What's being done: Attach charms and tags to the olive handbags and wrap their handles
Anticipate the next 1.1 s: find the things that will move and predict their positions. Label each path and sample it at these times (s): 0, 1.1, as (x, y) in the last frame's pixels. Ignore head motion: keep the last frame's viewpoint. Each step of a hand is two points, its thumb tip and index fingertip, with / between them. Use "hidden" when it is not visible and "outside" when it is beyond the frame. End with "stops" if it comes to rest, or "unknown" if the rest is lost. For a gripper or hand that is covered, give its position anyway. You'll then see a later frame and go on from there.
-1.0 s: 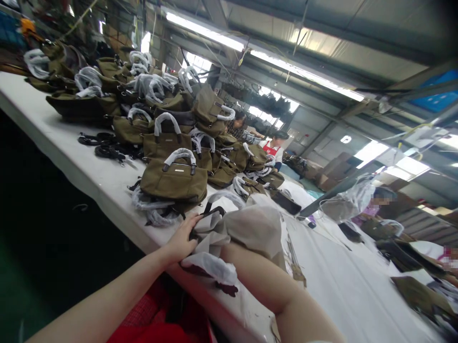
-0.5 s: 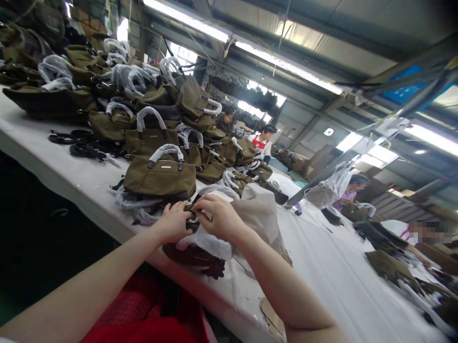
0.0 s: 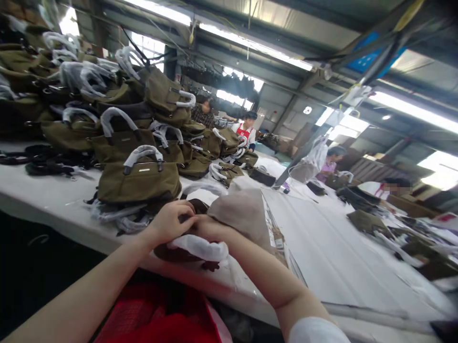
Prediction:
sheet of white stuffing paper: (242, 217) (213, 219)
left hand: (194, 217)/(194, 218) (205, 225)/(210, 219)
right hand: (183, 222)/(185, 223) (209, 240)/(206, 224)

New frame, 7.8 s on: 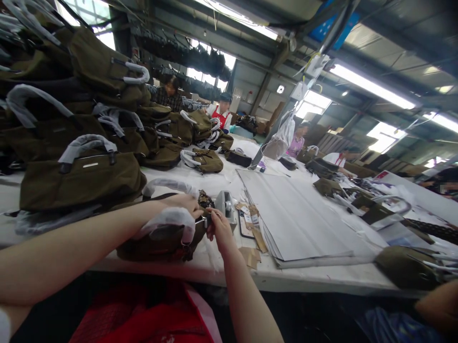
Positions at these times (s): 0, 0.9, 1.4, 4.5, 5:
olive handbag with wrapped handles: (163, 238) (171, 227) (163, 223) (144, 279) (133, 274)
right hand: (212, 211)/(207, 210) (216, 206)/(211, 206) (216, 205)/(212, 206) (187, 271)/(185, 274) (187, 195)/(189, 194)

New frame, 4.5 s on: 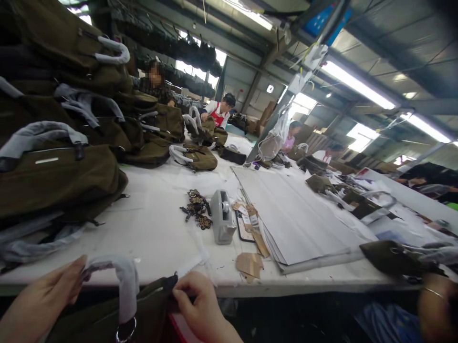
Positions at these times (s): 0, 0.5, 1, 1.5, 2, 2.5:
olive handbag with wrapped handles: (118, 314) (103, 308) (98, 305) outside outside outside
serrated white plastic tie strip: hidden hidden hidden (133, 264) (101, 309) (123, 269)
right hand: (179, 294)/(177, 298) (178, 196)/(181, 194) (181, 192)/(183, 192) (146, 267)/(142, 266) (122, 319)/(125, 329) (129, 256)/(137, 253)

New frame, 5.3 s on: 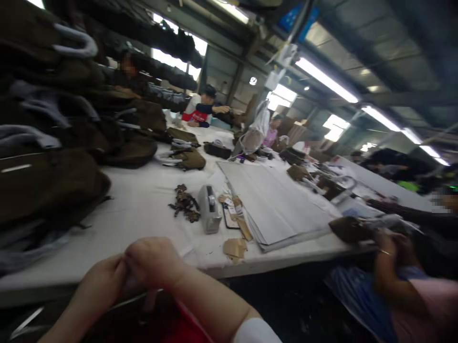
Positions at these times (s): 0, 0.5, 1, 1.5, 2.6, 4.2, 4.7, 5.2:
olive handbag with wrapped handles: (129, 316) (102, 341) outside outside (129, 252) (118, 236) stops
serrated white plastic tie strip: hidden hidden (86, 268) (100, 251) (160, 164) (151, 153) stops
brown hang tag with barcode: hidden hidden hidden hidden hidden (242, 222) (240, 211) (182, 234)
left hand: (137, 256)/(135, 276) (130, 266)/(132, 279) (121, 270)/(132, 258) (124, 264)/(131, 266) (81, 210)/(75, 182) unknown
right hand: (121, 267)/(126, 266) (121, 248)/(133, 264) (108, 238)/(115, 251) (104, 252)/(96, 267) (164, 217)/(165, 217) (236, 233)/(240, 236) (245, 219)/(239, 221) (186, 261)/(178, 270)

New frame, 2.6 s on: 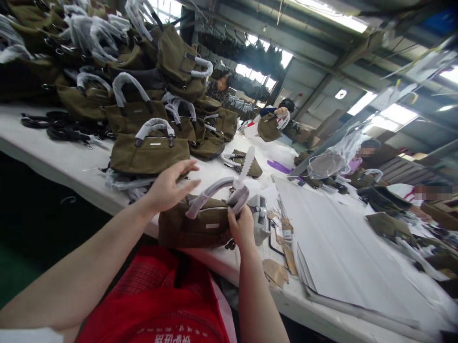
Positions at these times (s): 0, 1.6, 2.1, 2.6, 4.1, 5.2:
olive handbag with wrapped handles: (199, 223) (196, 208) stops
serrated white plastic tie strip: (246, 166) (242, 155) stops
brown hang tag with barcode: hidden (292, 248) (294, 236) (246, 230) (191, 218) (178, 222)
right hand: (231, 208)/(231, 208) (283, 256)/(286, 261) (299, 247)/(289, 246) (248, 253)/(239, 257) (206, 198)/(209, 195) (181, 204)/(185, 209)

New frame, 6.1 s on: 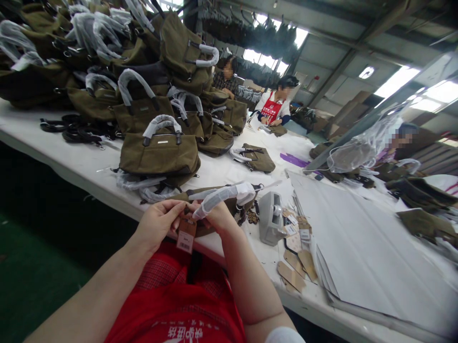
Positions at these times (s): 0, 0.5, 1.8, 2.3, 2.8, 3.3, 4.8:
olive handbag with wrapped handles: (204, 212) (204, 212) (204, 212) (204, 212) (204, 212) (208, 206) (196, 201)
serrated white plastic tie strip: (259, 189) (259, 189) (259, 189) (259, 189) (259, 189) (245, 157) (200, 147)
brown hang tag with barcode: (186, 235) (185, 236) (199, 233) (196, 234) (193, 232) (192, 220) (180, 216)
left hand: (189, 203)/(189, 207) (187, 205)/(188, 209) (191, 209)/(191, 208) (186, 210)/(190, 211) (187, 209)/(190, 212) (185, 205)/(181, 187) (225, 267)/(225, 267)
right hand: (187, 205)/(192, 215) (186, 205)/(195, 216) (198, 211)/(194, 219) (195, 212)/(193, 219) (194, 210)/(193, 216) (240, 207)/(242, 200) (256, 265)/(261, 263)

